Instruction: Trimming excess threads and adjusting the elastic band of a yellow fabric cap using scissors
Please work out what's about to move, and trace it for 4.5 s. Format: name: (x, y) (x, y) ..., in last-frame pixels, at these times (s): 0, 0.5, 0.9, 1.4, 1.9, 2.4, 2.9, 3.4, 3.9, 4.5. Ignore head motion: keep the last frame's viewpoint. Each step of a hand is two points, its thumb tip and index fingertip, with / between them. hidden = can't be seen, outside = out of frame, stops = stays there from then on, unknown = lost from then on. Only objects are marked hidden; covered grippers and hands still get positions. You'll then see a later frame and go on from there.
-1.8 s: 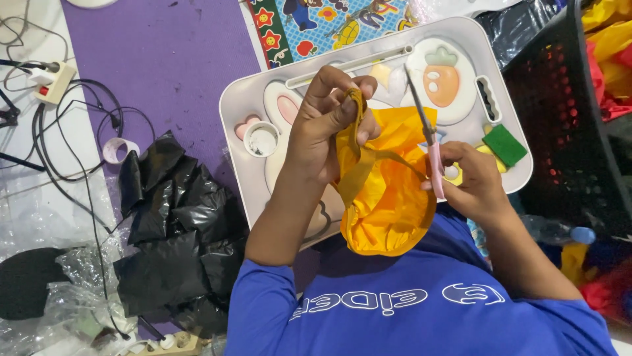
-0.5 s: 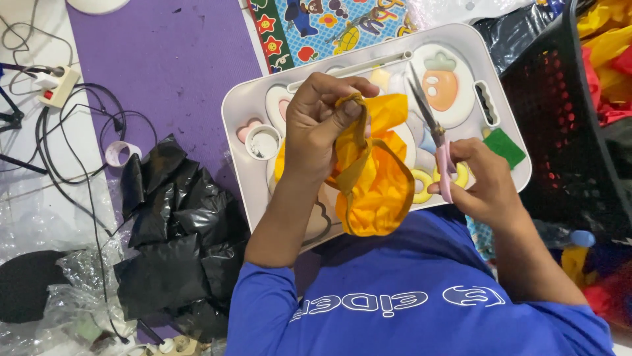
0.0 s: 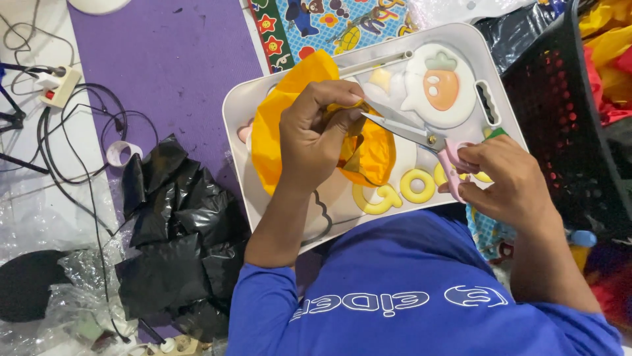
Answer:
yellow fabric cap: (355, 143) (357, 154) (360, 155) (361, 155) (369, 164) (371, 170) (382, 157) (382, 144) (386, 159) (379, 164)
pink-handled scissors: (433, 140) (434, 139) (438, 135) (452, 115) (450, 122) (455, 118) stops
left hand: (355, 114)/(351, 104) (365, 119)/(355, 109) (363, 117)/(353, 109) (370, 118)/(368, 105) (382, 127)/(376, 133) (394, 142)/(393, 138) (366, 134)/(372, 132) (352, 135)/(350, 138) (341, 146)/(348, 138) (318, 143)/(322, 141)
right hand: (463, 183)/(461, 156) (459, 175)/(461, 158) (455, 172)/(461, 153) (474, 156)/(482, 142) (471, 150)/(475, 146) (439, 146)/(451, 132) (424, 142)/(434, 146) (440, 155)/(456, 154) (451, 157)/(446, 158) (456, 159)/(449, 161)

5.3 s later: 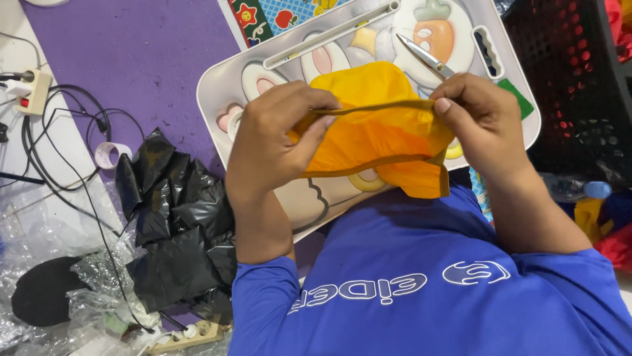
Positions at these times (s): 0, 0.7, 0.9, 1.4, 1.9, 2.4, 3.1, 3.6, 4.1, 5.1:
yellow fabric cap: (370, 127) (360, 119) (353, 108) (337, 105) (332, 109) (312, 85) (326, 100) (337, 119) (338, 122) (352, 123)
left hand: (329, 120)/(333, 108) (307, 105)/(307, 104) (272, 92)/(266, 104) (228, 107)/(213, 122) (232, 112)/(201, 137) (204, 80)/(165, 63) (227, 123)/(206, 103) (189, 106)/(198, 103) (176, 115)/(195, 115) (332, 135)/(328, 133)
right hand: (443, 106)/(434, 106) (413, 90)/(422, 104) (446, 86)/(452, 106) (469, 98)/(485, 122) (451, 105)/(483, 117) (437, 96)/(444, 90) (461, 86)/(465, 77) (492, 76)/(480, 84) (484, 84)/(473, 88) (369, 128)/(379, 128)

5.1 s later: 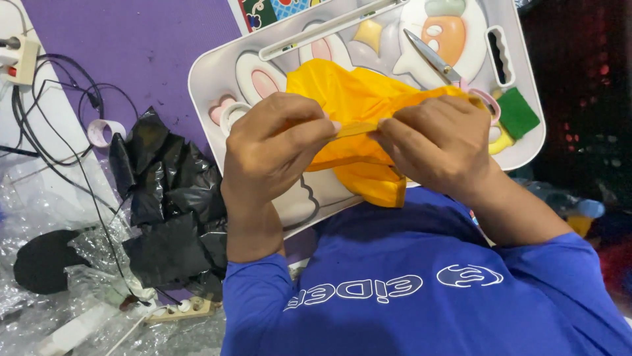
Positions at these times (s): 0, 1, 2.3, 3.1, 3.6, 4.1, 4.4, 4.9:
yellow fabric cap: (357, 119) (341, 116) (305, 147) (301, 144) (295, 147) (296, 134) (312, 131) (309, 134)
left hand: (335, 131)/(332, 129) (309, 124)/(308, 123) (248, 164)/(251, 164) (264, 163)/(265, 163) (256, 166)/(268, 163) (298, 169)/(309, 159) (295, 151)/(288, 158) (255, 167)/(254, 178)
right hand: (374, 124)/(386, 125) (413, 123)/(416, 123) (424, 131)/(416, 125) (397, 150)/(397, 136) (396, 145)/(393, 137) (338, 166)/(340, 142) (383, 125)/(382, 136) (424, 115)/(423, 139)

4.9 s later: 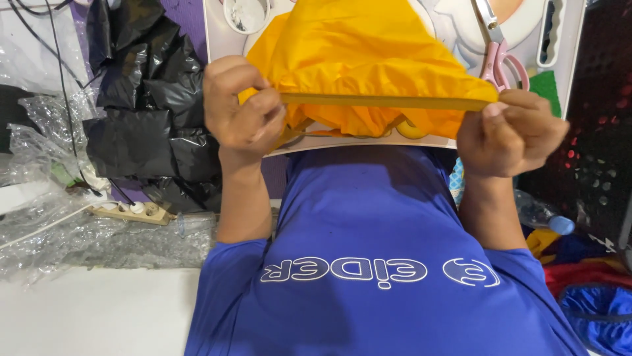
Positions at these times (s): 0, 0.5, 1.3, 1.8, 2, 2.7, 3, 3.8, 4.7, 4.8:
yellow fabric cap: (360, 67) (354, 69) (347, 74) (334, 75) (336, 69) (339, 82) (337, 78) (336, 68) (342, 69) (347, 69)
left hand: (279, 87)/(276, 101) (254, 76)/(242, 105) (317, 100)/(319, 101) (325, 107)/(332, 105) (337, 115)/(341, 116) (327, 114)/(331, 111) (331, 118)/(341, 111) (291, 95)/(280, 99) (311, 107)/(293, 106) (328, 119)/(311, 111)
right hand: (498, 90)/(489, 119) (509, 83)/(509, 122) (476, 100)/(463, 104) (409, 109)/(413, 89) (376, 113)/(381, 106) (417, 100)/(412, 109) (407, 105)/(407, 116) (432, 73)/(436, 99) (472, 70)/(477, 102) (464, 72)/(467, 92)

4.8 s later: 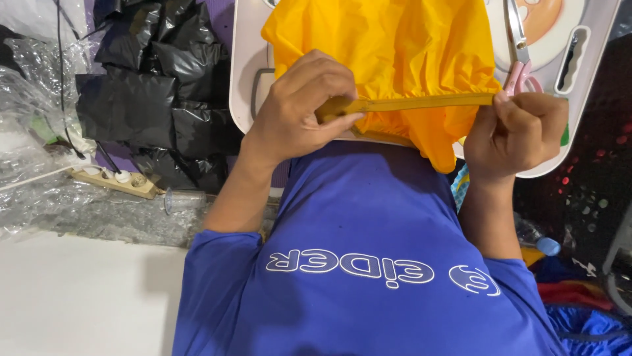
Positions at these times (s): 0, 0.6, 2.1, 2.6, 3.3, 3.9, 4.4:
yellow fabric cap: (387, 64) (381, 61) (390, 72) (390, 73) (398, 87) (390, 85) (380, 85)
pink-handled scissors: (521, 50) (521, 50) (521, 50) (521, 50) (521, 49) (520, 104) (440, 136)
left hand: (361, 112)/(348, 101) (367, 112)/(365, 104) (377, 109)/(376, 96) (370, 102)/(362, 91) (370, 103)/(364, 96) (365, 108)/(362, 103) (361, 106)/(352, 100)
right hand: (499, 87)/(501, 107) (379, 127)/(397, 107) (408, 105)/(412, 123) (413, 126)/(414, 119) (511, 101)/(529, 89) (499, 174)/(502, 151) (426, 181)/(446, 160)

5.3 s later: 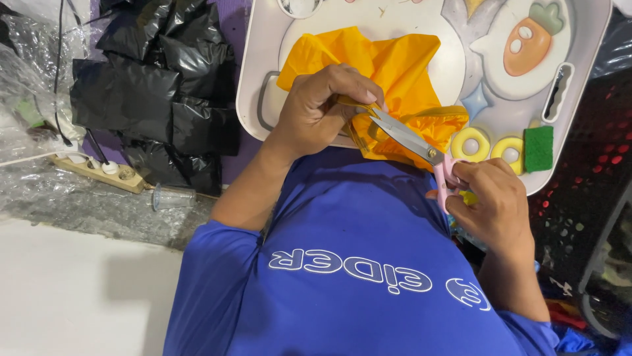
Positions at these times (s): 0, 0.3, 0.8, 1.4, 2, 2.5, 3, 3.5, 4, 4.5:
yellow fabric cap: (387, 89) (385, 89) (384, 88) (381, 97) (383, 98) (392, 104) (390, 86) (389, 75) stops
pink-handled scissors: (432, 154) (428, 155) (447, 145) (424, 126) (439, 131) (418, 138) (424, 140) (413, 140) (423, 139) (409, 141)
left hand: (361, 113)/(364, 103) (354, 111)/(362, 105) (354, 107)/(361, 100) (355, 85)/(360, 83) (351, 78)/(360, 74) (359, 95)/(355, 90) stops
right hand: (436, 192)/(455, 172) (433, 196)/(447, 176) (428, 189)/(449, 173) (442, 162)/(447, 151) (436, 166)/(457, 154) (414, 181)/(432, 161) (432, 187)/(443, 162) (420, 183)/(429, 166) (408, 182)/(433, 164) (415, 187)/(424, 166)

